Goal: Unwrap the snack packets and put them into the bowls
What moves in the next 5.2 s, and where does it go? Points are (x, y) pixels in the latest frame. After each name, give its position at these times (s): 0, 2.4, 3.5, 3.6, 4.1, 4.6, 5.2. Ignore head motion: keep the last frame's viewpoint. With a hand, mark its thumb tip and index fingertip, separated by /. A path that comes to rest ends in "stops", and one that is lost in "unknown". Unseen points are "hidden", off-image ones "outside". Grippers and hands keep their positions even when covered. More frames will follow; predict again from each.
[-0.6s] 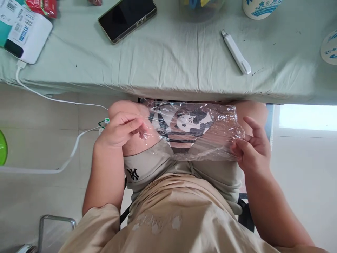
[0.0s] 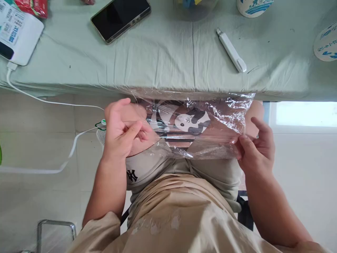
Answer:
clear plastic wrap: (192, 126) (171, 129) (196, 116) (200, 116) (195, 112) (188, 132) (178, 122)
left hand: (146, 119)/(131, 104) (169, 89)/(159, 101) (179, 121)/(172, 104) (180, 126)/(179, 111) (179, 124)/(184, 128) (189, 127)/(187, 124) (181, 120)/(182, 116)
right hand: (238, 134)/(247, 120) (195, 130)/(194, 99) (209, 117)/(213, 104) (215, 118)/(230, 94) (210, 124)/(205, 124) (218, 115)/(215, 103) (192, 127)/(196, 132)

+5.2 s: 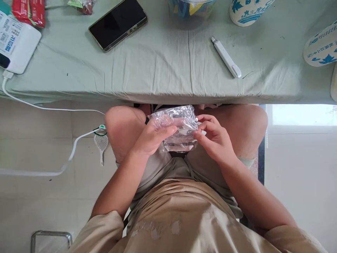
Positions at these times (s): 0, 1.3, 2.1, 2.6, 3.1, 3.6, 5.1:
clear plastic wrap: (176, 127) (195, 33) (185, 53) (185, 49) (191, 44) (196, 40) hidden
left hand: (180, 127)/(181, 122) (189, 31)/(184, 27) (182, 57)/(190, 44) (177, 25)/(170, 20) (191, 51)/(196, 35) (195, 45)/(193, 34) outside
right hand: (191, 132)/(195, 136) (206, 25)/(206, 24) (190, 52)/(195, 41) (189, 66)/(188, 47) (190, 47)/(191, 52) (196, 30)/(201, 46) unknown

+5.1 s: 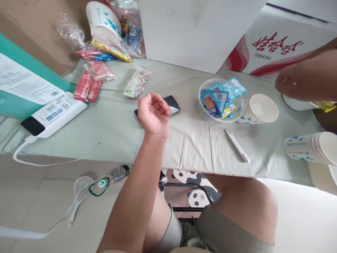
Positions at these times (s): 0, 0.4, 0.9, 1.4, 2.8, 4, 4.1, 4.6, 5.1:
red and green snack packets: (137, 83) (137, 83) (145, 81) (196, 154) (211, 135) (214, 142) (211, 141) (211, 141) (211, 143)
clear plastic wrap: (138, 82) (138, 82) (145, 80) (196, 156) (212, 131) (215, 140) (211, 138) (212, 139) (212, 142)
white utility knife: (237, 146) (237, 146) (237, 146) (237, 146) (237, 146) (234, 159) (232, 162) (248, 147) (255, 146)
left hand: (148, 88)/(157, 102) (117, 97)/(124, 113) (103, 100)/(109, 113) unknown

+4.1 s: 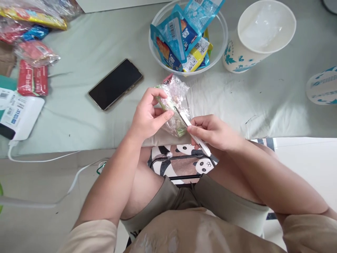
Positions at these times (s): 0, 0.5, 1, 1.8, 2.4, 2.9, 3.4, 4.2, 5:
red and green snack packets: (175, 109) (173, 109) (179, 113) (175, 119) (175, 120) (182, 107) (182, 107) (187, 122) (190, 56)
clear plastic wrap: (175, 105) (174, 107) (180, 111) (171, 130) (175, 123) (179, 107) (181, 107) (123, 103) (152, 106)
white utility knife: (193, 131) (228, 107) (234, 103) stops
left hand: (176, 114)/(166, 100) (172, 107)/(165, 99) (178, 113)/(173, 105) (183, 108)/(176, 94) (189, 113)/(179, 93) (194, 111)/(170, 102) (168, 97)/(162, 108) (57, 62)/(82, 64) (117, 80)/(112, 87)
right hand: (180, 132)/(192, 141) (222, 107)/(229, 115) (183, 131)/(183, 118) (195, 116)/(194, 97) (204, 79)/(196, 88) (176, 116)/(188, 97) (183, 112)/(192, 90) (188, 106)/(177, 108) unknown

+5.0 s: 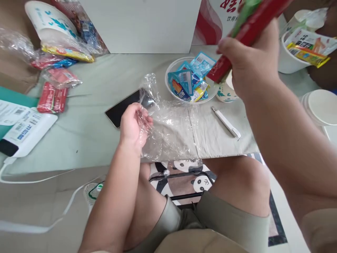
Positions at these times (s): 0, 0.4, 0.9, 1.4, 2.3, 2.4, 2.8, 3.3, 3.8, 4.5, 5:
red and green snack packets: (196, 91) (195, 71) (201, 73) stops
clear plastic wrap: (166, 125) (165, 124) (172, 128) (177, 122) (180, 128) (176, 127) (173, 120) (174, 121) (177, 123) (180, 129) (171, 168)
left hand: (142, 105)/(138, 110) (142, 103)/(138, 111) (151, 107)/(145, 115) (144, 108)/(140, 113) (138, 108)/(139, 113) (136, 107)/(135, 112) (128, 106)/(127, 111) (132, 101)/(136, 107) (133, 104)/(136, 110) (134, 112)/(135, 116) (152, 138)/(145, 145)

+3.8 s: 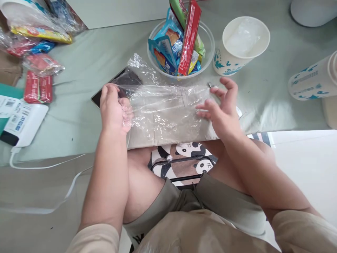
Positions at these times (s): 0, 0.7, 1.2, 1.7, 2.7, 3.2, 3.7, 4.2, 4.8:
clear plastic wrap: (164, 104) (166, 111) (156, 153) (163, 128) (163, 125) (164, 112) (154, 110) stops
left hand: (113, 86)/(116, 93) (114, 95)/(114, 99) (130, 121)/(127, 130) (108, 83)/(130, 95) (94, 85)/(110, 90) (116, 101)/(108, 96) (129, 109)/(110, 83) (130, 106)/(111, 83) (121, 107)/(104, 84)
right hand: (201, 103)/(215, 82) (208, 118)/(220, 89) (174, 122)/(174, 102) (193, 94)/(195, 103) (210, 94)/(218, 78) (203, 101)/(215, 76) (190, 127)/(197, 89) (184, 129)/(189, 96) (187, 118)/(187, 110)

